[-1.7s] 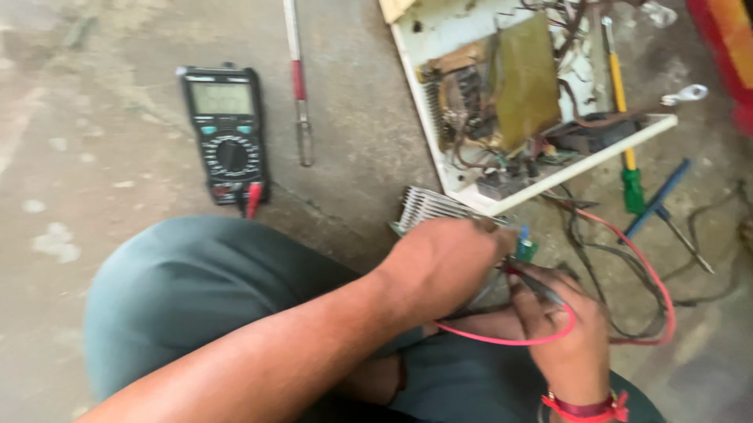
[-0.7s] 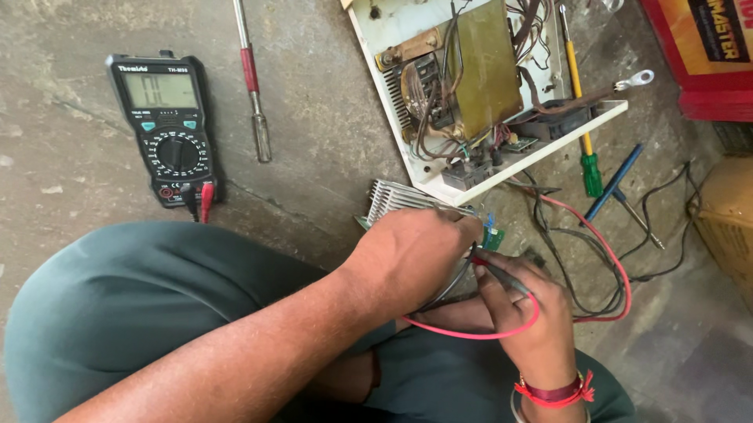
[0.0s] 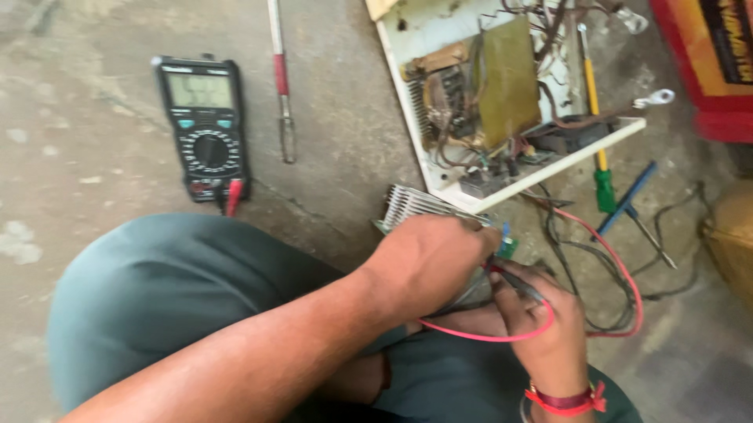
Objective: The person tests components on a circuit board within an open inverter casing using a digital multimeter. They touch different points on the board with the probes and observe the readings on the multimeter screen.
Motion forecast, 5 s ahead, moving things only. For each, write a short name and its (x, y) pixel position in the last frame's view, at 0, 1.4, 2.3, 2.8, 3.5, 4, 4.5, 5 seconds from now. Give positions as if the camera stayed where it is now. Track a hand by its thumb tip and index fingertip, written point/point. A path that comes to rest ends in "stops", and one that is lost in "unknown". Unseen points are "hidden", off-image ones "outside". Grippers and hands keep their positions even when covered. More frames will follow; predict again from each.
left hand: (470, 256)/(481, 245) (468, 263)/(474, 252) (467, 261)/(473, 249) (468, 261)/(474, 249) (470, 252)/(474, 245) (455, 260)/(466, 240) stops

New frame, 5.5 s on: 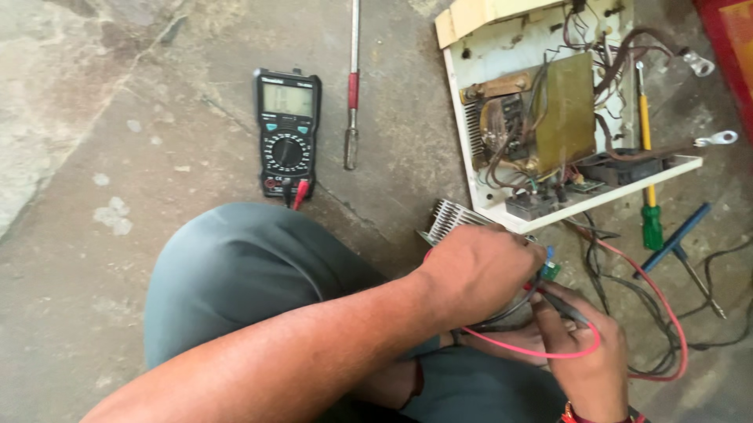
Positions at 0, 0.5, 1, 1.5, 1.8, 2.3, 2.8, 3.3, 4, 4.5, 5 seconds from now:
left hand: (517, 273)/(521, 266) (517, 275)/(523, 266) (512, 270)/(518, 262) (517, 268)/(521, 259) (514, 268)/(522, 260) (503, 265)/(514, 254) stops

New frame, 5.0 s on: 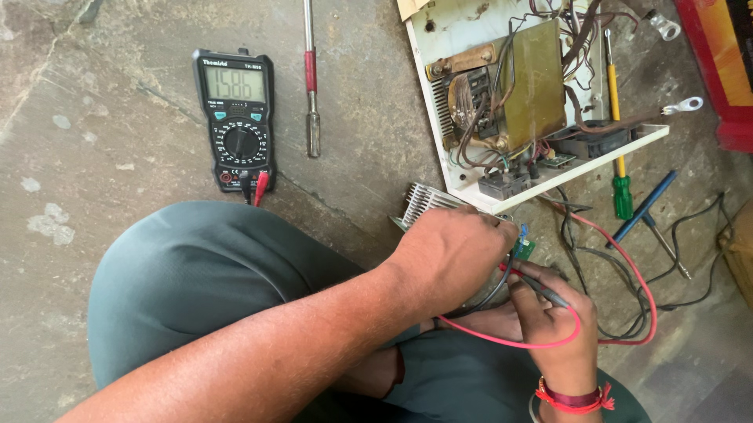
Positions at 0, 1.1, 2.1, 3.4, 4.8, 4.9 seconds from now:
red multimeter probe with lead: (539, 287) (547, 303) (517, 232) (505, 249) stops
black multimeter probe with lead: (512, 257) (526, 261) (576, 283) (540, 288) stops
left hand: (485, 254)/(492, 241) (513, 268)/(523, 253) (505, 248)/(521, 231) (487, 262)/(499, 249) (492, 261)/(492, 251) (488, 260)/(489, 251)
right hand: (516, 282)/(516, 264) (518, 296)/(529, 277) (556, 273)/(567, 262) (521, 275)/(523, 264) stops

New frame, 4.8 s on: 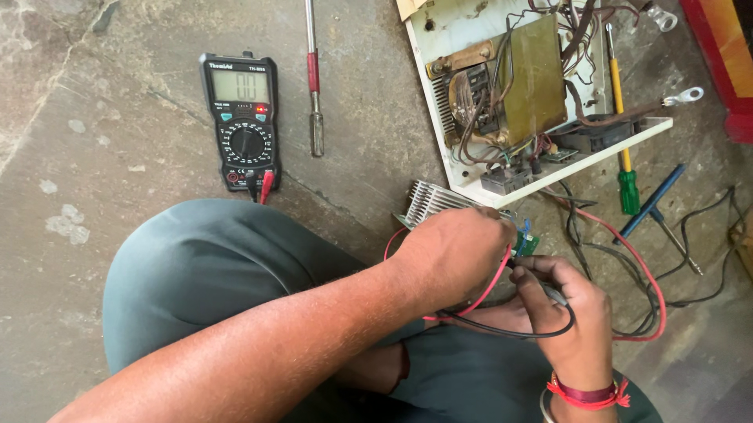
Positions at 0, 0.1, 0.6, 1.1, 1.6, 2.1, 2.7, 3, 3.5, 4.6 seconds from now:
red multimeter probe with lead: (508, 249) (508, 249) (509, 250) (514, 251) (520, 190) (358, 223) (377, 246) (429, 245) hidden (642, 274)
black multimeter probe with lead: (539, 283) (538, 281) (540, 285) (541, 285) (673, 318) (614, 334) (606, 315) (654, 311) (682, 312) outside
left hand: (492, 258)/(492, 248) (489, 257)/(490, 248) (484, 256)/(489, 245) (492, 256)/(491, 248) (539, 202)/(515, 198) (381, 219)/(377, 203) (371, 263)/(362, 235) (422, 261)/(412, 232) (400, 250)/(388, 221) (619, 298)/(636, 282)
right hand: (522, 273)/(525, 263) (520, 272)/(524, 262) (520, 272)/(523, 260) (520, 274)/(524, 261) (647, 298)/(670, 281) (604, 327)/(619, 312) (598, 321)/(603, 309) (642, 314)/(657, 297) (651, 318)/(662, 290) outside

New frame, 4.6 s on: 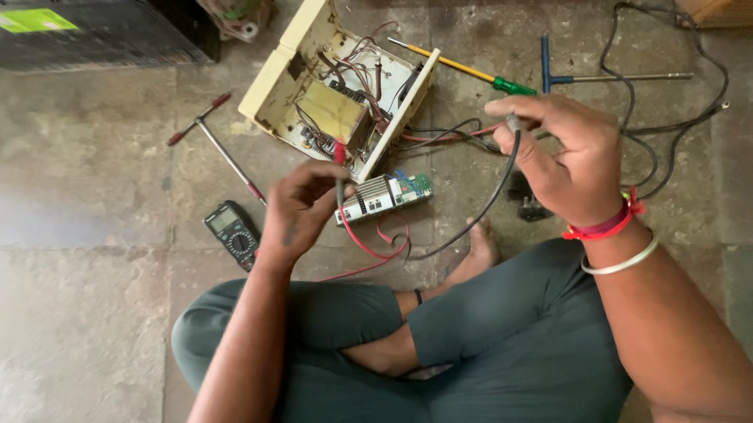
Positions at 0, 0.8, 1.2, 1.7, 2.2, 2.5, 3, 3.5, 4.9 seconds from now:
red multimeter probe with lead: (340, 170) (393, 164) (385, 162) (390, 160) (394, 159) stops
black multimeter probe with lead: (513, 122) (466, 165) (466, 187) (438, 188) (438, 185) (437, 185) (438, 185) (443, 185) (438, 190)
left hand: (349, 189)/(347, 175) (401, 173)/(401, 168) (398, 170)/(396, 161) (398, 170)/(397, 162) (399, 170)/(396, 162) (399, 170)/(395, 161) (398, 165)/(400, 160) (393, 170)/(397, 155) (390, 171)/(392, 158)
right hand: (498, 129)/(500, 111) (442, 170)/(443, 160) (447, 187)/(448, 174) (425, 193)/(431, 177) (424, 187)/(429, 172) (425, 188)/(429, 173) (426, 187)/(429, 173) (431, 188)/(436, 174) (425, 193)/(429, 177)

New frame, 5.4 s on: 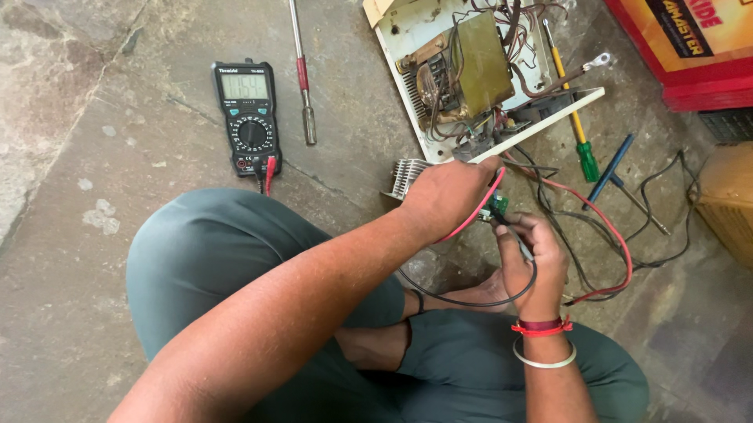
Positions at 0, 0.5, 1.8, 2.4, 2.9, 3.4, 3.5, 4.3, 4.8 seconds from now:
left hand: (484, 184)/(487, 173) (489, 182)/(490, 171) (479, 188)/(492, 165) (480, 187)/(495, 163) (480, 187)/(496, 159) (481, 187)/(496, 162) (480, 187)/(496, 161) (486, 179)/(486, 170) (482, 179)/(485, 168)

